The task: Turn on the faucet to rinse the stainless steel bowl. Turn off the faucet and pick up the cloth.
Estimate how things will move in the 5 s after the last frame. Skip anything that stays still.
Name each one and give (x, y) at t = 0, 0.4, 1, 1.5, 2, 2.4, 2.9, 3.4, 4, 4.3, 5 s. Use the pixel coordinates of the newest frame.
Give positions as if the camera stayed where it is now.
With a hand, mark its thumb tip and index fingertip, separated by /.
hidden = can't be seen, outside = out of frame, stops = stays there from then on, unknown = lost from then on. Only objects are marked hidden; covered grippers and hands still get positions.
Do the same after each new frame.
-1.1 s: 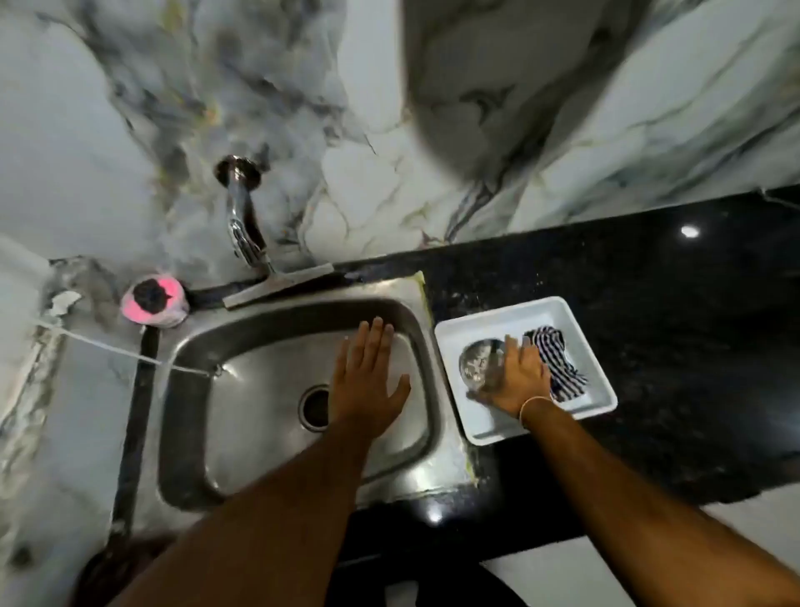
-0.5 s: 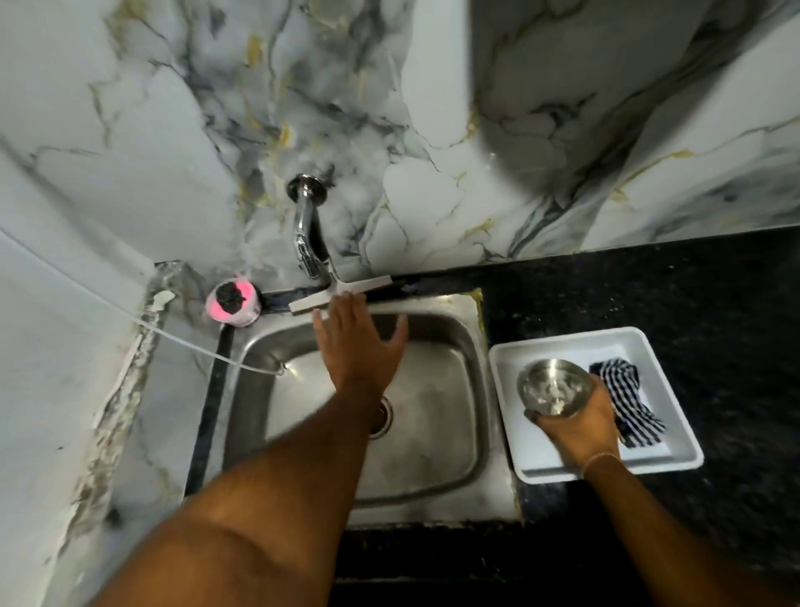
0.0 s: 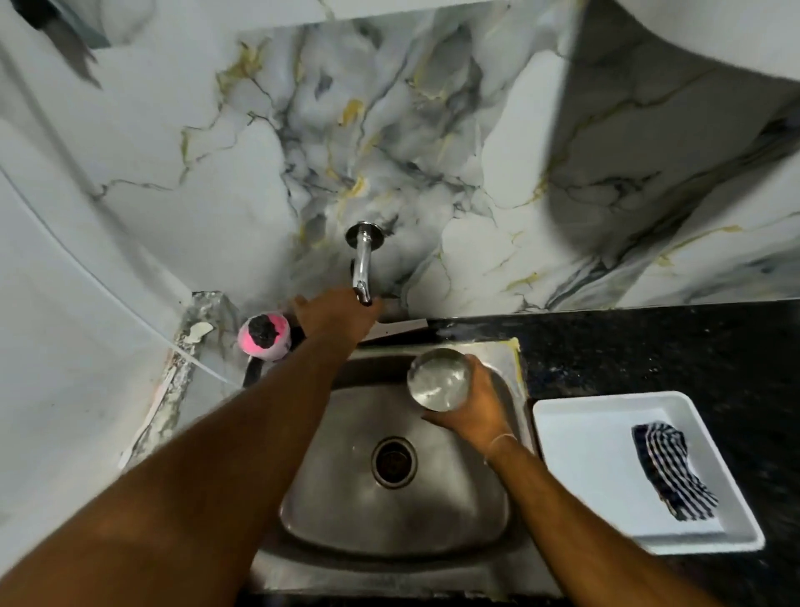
stainless steel bowl: (440, 380) (369, 359) (375, 366) (382, 363) (387, 370) (406, 393) (405, 396) (429, 406) (421, 403) (449, 397) (460, 410)
black and white checked cloth: (674, 469) (674, 469) (674, 469) (674, 469) (674, 469) (674, 469) (674, 469) (674, 469) (674, 469) (674, 469) (644, 442)
left hand: (380, 298)/(358, 314) (376, 308)/(364, 306) (381, 307)/(367, 307) (380, 306)/(368, 315) (382, 302)/(365, 315) (383, 299)/(362, 313) (384, 298)/(365, 309) (386, 307)/(371, 313) (376, 362)/(431, 371) (479, 375)/(452, 332) (452, 363)/(467, 386)
right hand: (417, 418)/(453, 363) (347, 396)/(382, 339) (359, 403)/(384, 341) (367, 401)/(395, 344) (375, 410)/(404, 342) (384, 418)/(408, 361) (383, 420)/(411, 358) (428, 376)/(429, 384) (457, 402)/(442, 419) (566, 428)/(565, 446) (663, 425)/(640, 430)

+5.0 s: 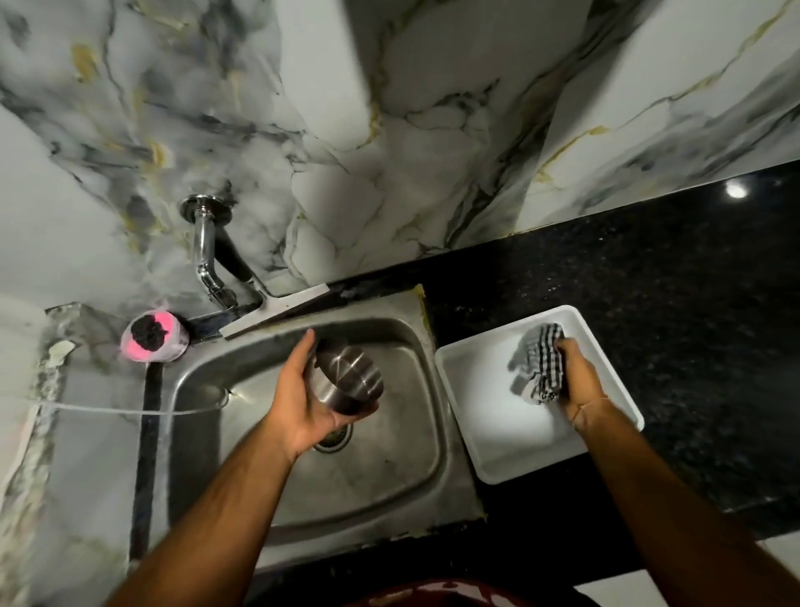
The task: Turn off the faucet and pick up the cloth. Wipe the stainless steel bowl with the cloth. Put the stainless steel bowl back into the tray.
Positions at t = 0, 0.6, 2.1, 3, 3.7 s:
stainless steel bowl: (345, 378) (314, 376) (342, 402) (347, 419) (514, 399)
black and white checked cloth: (541, 363) (356, 407) (392, 431) (439, 387) (542, 357)
left hand: (323, 334)/(354, 350) (302, 319)/(335, 347) (346, 447)/(339, 372) (369, 459)/(330, 382) (527, 440)/(494, 377)
right hand: (550, 346)/(533, 353) (359, 422)/(328, 393) (325, 411)/(347, 401) (417, 361)/(400, 363) (552, 388)/(546, 345)

